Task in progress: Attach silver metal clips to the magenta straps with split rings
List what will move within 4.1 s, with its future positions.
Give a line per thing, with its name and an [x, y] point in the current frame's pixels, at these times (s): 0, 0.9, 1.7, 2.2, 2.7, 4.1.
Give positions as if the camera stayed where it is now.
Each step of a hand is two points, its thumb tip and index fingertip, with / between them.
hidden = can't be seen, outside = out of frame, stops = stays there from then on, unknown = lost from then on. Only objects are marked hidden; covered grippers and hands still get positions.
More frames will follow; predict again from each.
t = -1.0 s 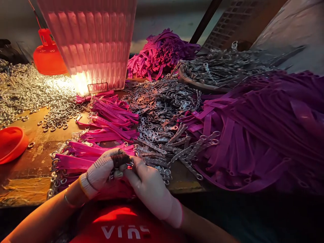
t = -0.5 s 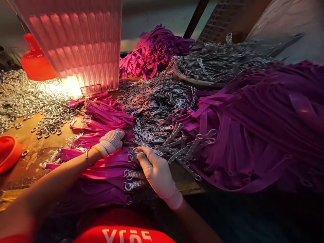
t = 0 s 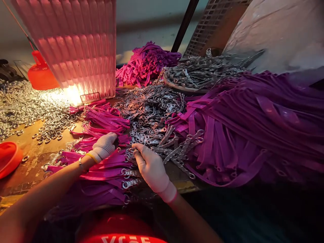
handful of split rings: hidden [95, 185] hidden hidden hidden [101, 178]
magenta strap: [99, 135] [100, 148] [100, 149] [95, 147] [95, 156] hidden
silver metal clip: [134, 151] [112, 167] [118, 169] [114, 175] [137, 155] hidden
silver metal clip: hidden hidden hidden hidden [138, 146] [118, 157]
left hand: [119, 144]/[118, 143] [105, 163]/[102, 175] [111, 171]/[109, 178] [89, 176]/[100, 172] unknown
right hand: [135, 152]/[130, 146] [112, 167]/[109, 164] [118, 174]/[116, 166] [112, 174]/[119, 171] [139, 148]/[138, 148] [118, 160]/[115, 152]

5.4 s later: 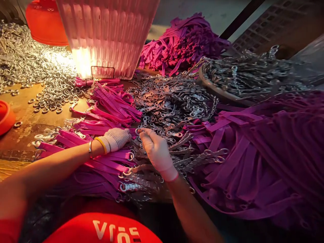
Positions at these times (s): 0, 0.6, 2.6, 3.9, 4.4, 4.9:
handful of split rings: hidden [99, 159] hidden [105, 148] hidden hidden
magenta strap: [104, 128] [96, 126] [91, 140] hidden hidden hidden
silver metal clip: [140, 132] [118, 145] [145, 155] hidden hidden hidden
silver metal clip: hidden hidden [157, 149] [119, 137] [116, 142] [122, 128]
left hand: [130, 134]/[127, 140] [112, 144]/[109, 151] unknown
right hand: [143, 133]/[137, 132] [119, 147]/[113, 143] [161, 155]/[157, 152] [115, 138]/[117, 133] [117, 142]/[111, 131] [121, 133]/[119, 125]

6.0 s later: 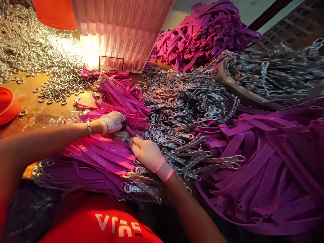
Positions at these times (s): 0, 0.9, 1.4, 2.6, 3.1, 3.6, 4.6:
handful of split rings: hidden hidden hidden hidden hidden [83, 147] [103, 163]
silver metal clip: [130, 142] [126, 144] [161, 148] [124, 163] [119, 164] [146, 153] hidden
silver metal clip: hidden hidden hidden hidden hidden [158, 148] [124, 142]
left hand: [123, 127]/[122, 126] [109, 122]/[105, 129] unknown
right hand: [129, 143]/[131, 148] [127, 144]/[128, 150] [164, 152]/[161, 142] [121, 168]/[121, 151] [113, 167]/[123, 160] [157, 147]/[157, 148] [121, 148]/[118, 139]

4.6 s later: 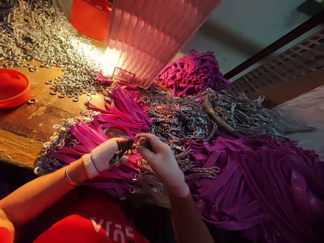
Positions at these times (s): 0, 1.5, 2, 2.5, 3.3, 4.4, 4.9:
magenta strap: hidden [116, 118] [111, 115] [107, 120] [101, 126] [103, 129] [102, 129]
silver metal clip: [140, 142] [161, 142] [157, 136] [153, 142] [128, 144] [128, 151] [140, 151]
left hand: [133, 143]/[132, 149] [151, 127]/[152, 127] [137, 129]/[140, 129] unknown
right hand: [138, 146]/[135, 139] [167, 143]/[160, 140] [161, 139]/[155, 133] [156, 144]/[151, 137] [132, 145]/[128, 138] [130, 153]/[129, 149] [133, 151]/[139, 149]

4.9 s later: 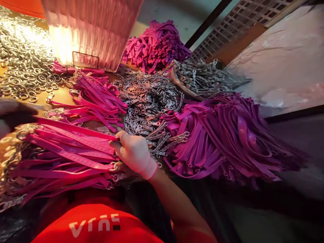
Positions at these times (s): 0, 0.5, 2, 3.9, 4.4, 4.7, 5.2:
handful of split rings: hidden hidden [92, 150] [95, 143] [101, 138] [105, 134] [113, 128]
magenta strap: [76, 130] [92, 139] hidden hidden hidden hidden hidden
silver metal clip: [117, 140] [130, 144] hidden hidden hidden hidden hidden
silver metal clip: hidden [145, 138] [111, 130] [106, 133] [111, 130] [112, 133] [126, 111]
right hand: [108, 143]/[114, 140] [146, 138]/[144, 136] [102, 132]/[100, 125] [95, 138]/[95, 134] [106, 128]/[104, 127] [110, 135]/[107, 136] [123, 118]/[124, 123]

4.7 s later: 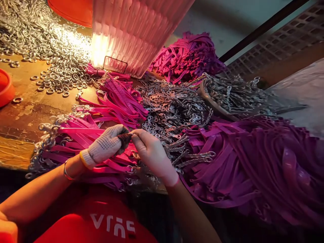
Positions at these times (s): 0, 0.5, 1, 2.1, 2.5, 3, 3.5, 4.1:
handful of split rings: [129, 135] [138, 131] hidden hidden hidden hidden hidden [118, 152]
magenta strap: hidden hidden [108, 116] [95, 130] [98, 129] [114, 128] [120, 130] hidden
silver metal clip: [133, 135] [151, 116] hidden [128, 141] [129, 144] [130, 140] [142, 142] hidden
silver metal clip: hidden hidden hidden hidden hidden hidden [164, 155] [139, 137]
left hand: [131, 135]/[128, 142] [154, 116]/[153, 122] [129, 133]/[134, 132] unknown
right hand: [134, 136]/[130, 137] [151, 122]/[149, 127] unknown

